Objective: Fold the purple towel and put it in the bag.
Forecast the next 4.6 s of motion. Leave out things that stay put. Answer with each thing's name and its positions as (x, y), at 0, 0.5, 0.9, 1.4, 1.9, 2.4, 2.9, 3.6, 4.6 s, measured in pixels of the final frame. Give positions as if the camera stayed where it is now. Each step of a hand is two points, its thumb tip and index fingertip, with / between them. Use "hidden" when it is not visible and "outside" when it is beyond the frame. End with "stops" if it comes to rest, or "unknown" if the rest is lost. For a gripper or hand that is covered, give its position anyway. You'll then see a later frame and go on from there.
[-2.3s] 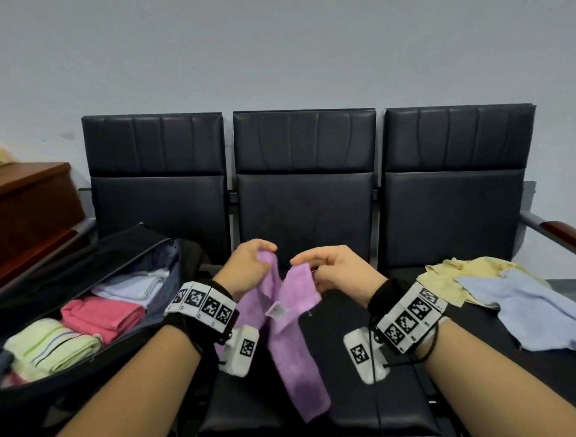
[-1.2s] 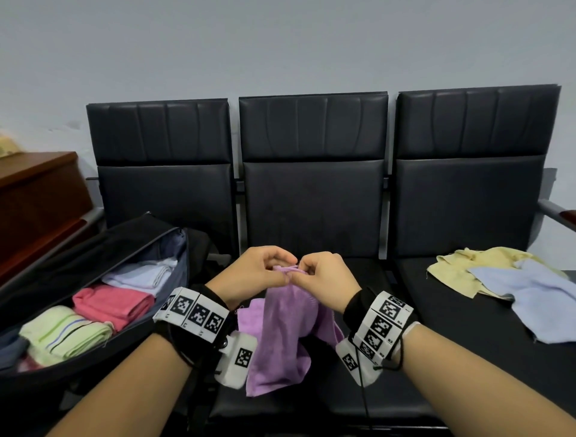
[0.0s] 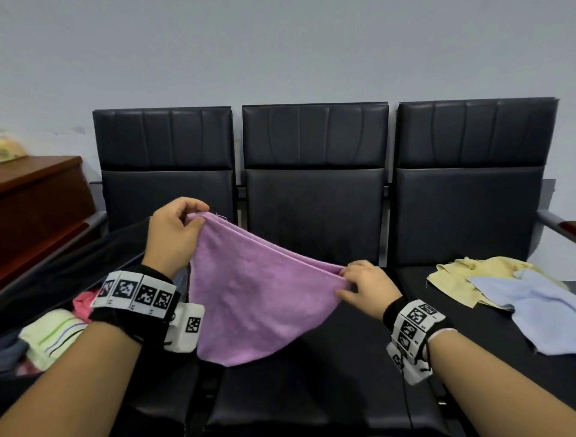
purple towel: (256, 293) (273, 285) (281, 299) (293, 259) (301, 327) (303, 343) (301, 342) (302, 339) (276, 340)
left hand: (199, 218)/(207, 209) (190, 240)/(197, 236) (188, 237)/(196, 232) (202, 214)/(205, 211) (219, 315)/(224, 312) (236, 314)/(238, 315) (238, 322)/(235, 313) (247, 334)/(254, 328) (245, 350)/(246, 332)
right hand: (336, 293)/(342, 290) (362, 244)/(356, 243) (372, 235)/(367, 232) (382, 211)/(379, 207) (377, 302)/(376, 304) (376, 314)/(374, 316) (364, 320)/(369, 325) (350, 315)/(346, 311) (294, 357)/(285, 349)

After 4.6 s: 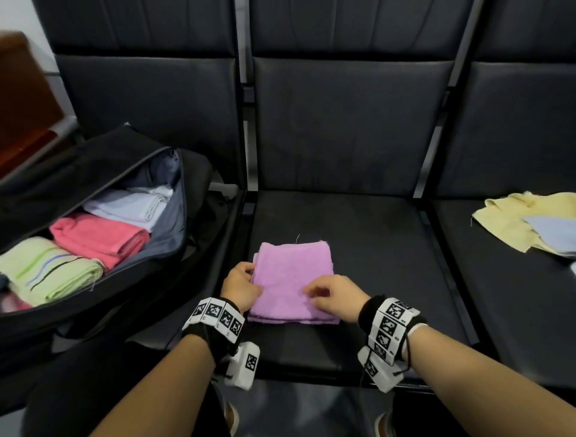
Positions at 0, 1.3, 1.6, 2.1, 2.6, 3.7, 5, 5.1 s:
purple towel: (292, 281) (295, 270) (301, 277) (301, 282) (305, 282) (44, 260) outside outside
black duffel bag: (104, 234) (104, 234) (104, 234) (104, 234) (104, 234) (104, 234) (99, 243) (91, 241)
left hand: (257, 290)/(257, 270) (271, 291)/(269, 289) (266, 275)/(268, 272) (269, 271)/(267, 272) (270, 281)/(271, 264) (25, 240)/(23, 228) outside outside
right hand: (315, 302)/(304, 292) (327, 279)/(322, 276) (330, 269)/(329, 262) (325, 275)/(332, 274) (325, 270)/(336, 261) (13, 244)/(32, 233) outside outside

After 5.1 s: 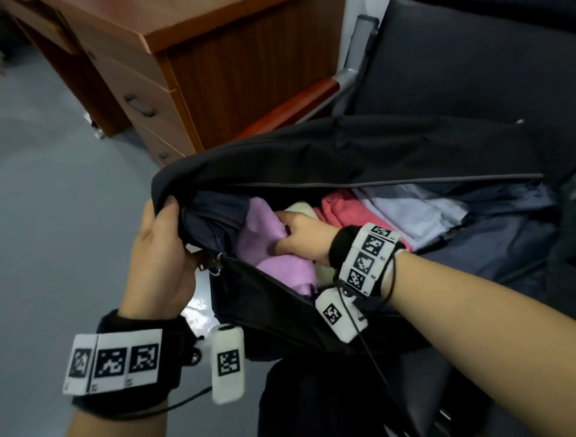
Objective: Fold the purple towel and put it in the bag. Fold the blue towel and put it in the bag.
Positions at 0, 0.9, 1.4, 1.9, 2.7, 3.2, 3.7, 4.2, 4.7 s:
black duffel bag: (347, 227) (356, 229) (347, 214) stops
left hand: (171, 195)/(183, 182) (252, 204)/(224, 155) outside outside unknown
right hand: (266, 252)/(269, 237) (326, 264)/(312, 232) outside outside unknown

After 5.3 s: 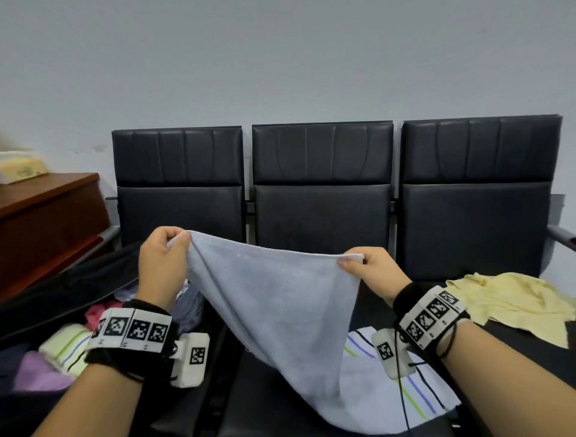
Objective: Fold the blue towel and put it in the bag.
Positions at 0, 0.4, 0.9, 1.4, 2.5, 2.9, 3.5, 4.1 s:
light blue striped towel: (301, 329) (315, 351) (304, 345) (279, 325) (297, 297) (303, 309) (317, 317) (311, 327)
left hand: (185, 235)/(188, 240) (303, 272)/(298, 265) (265, 258)/(266, 261) (201, 252)/(205, 246) (242, 234)/(245, 247) (257, 237)/(264, 229) (310, 254)/(314, 249) (297, 252)/(306, 248)
right hand: (339, 261)/(338, 269) (289, 277)/(298, 288) (290, 291)/(296, 294) (338, 276)/(334, 281) (360, 280)/(358, 281) (359, 251)/(342, 247) (314, 253)/(320, 263) (313, 264)/(316, 272)

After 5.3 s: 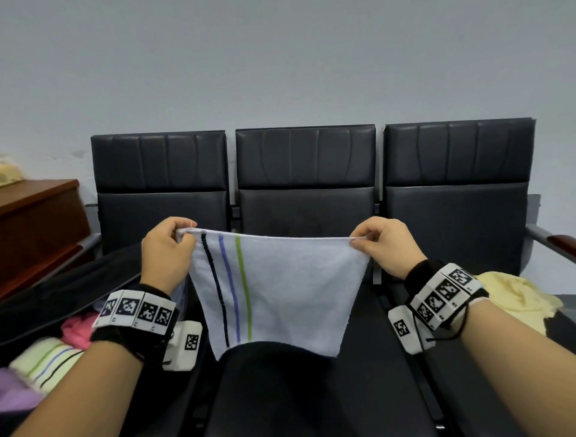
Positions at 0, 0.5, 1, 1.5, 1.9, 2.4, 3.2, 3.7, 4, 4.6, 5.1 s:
light blue striped towel: (277, 290) (276, 312) (292, 265) (294, 358) (299, 378) (303, 363) (298, 357) (273, 363) (268, 362) (266, 355) (276, 355)
left hand: (188, 236)/(196, 226) (193, 244)/(200, 240) (201, 224)/(207, 222) (213, 329)/(222, 334) (229, 355)/(235, 357) (237, 332)/(241, 326) (264, 354)/(268, 347) (263, 367)/(263, 351) (245, 378)/(248, 357) (267, 401)/(267, 385) (252, 368)/(257, 360)
right hand: (352, 243)/(351, 241) (360, 262)/(359, 263) (367, 225)/(368, 228) (368, 322)/(376, 329) (369, 342)/(375, 350) (353, 325)/(359, 329) (330, 332)/(328, 327) (281, 347)/(278, 336) (294, 372)/(286, 363) (283, 398)/(274, 391) (299, 351)/(291, 342)

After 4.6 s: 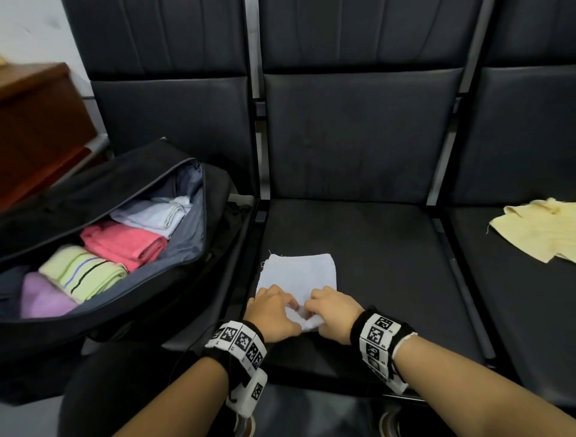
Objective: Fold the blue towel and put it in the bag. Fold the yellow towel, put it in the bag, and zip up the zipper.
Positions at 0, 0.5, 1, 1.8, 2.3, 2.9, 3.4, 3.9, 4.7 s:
light blue striped towel: (299, 284) (310, 287) (307, 278) (213, 258) (121, 228) (117, 207) (120, 207) hidden hidden
yellow towel: (538, 229) (538, 229) (538, 229) (538, 229) (538, 229) (538, 229) (538, 229) (538, 229) (555, 245)
left hand: (299, 327)/(297, 308) (282, 293)/(287, 285) (282, 272)/(281, 271) (254, 251)/(255, 211) (144, 226)/(147, 220) (126, 216)/(131, 212) (219, 169)/(221, 159) (486, 226)/(497, 219) (519, 251)/(527, 225)
right hand: (315, 324)/(306, 316) (336, 279)/(327, 270) (326, 277)/(331, 269) (227, 233)/(221, 191) (145, 215)/(158, 201) (145, 211)/(147, 197) (257, 162)/(257, 151) (564, 250)/(563, 230) (542, 245)/(531, 236)

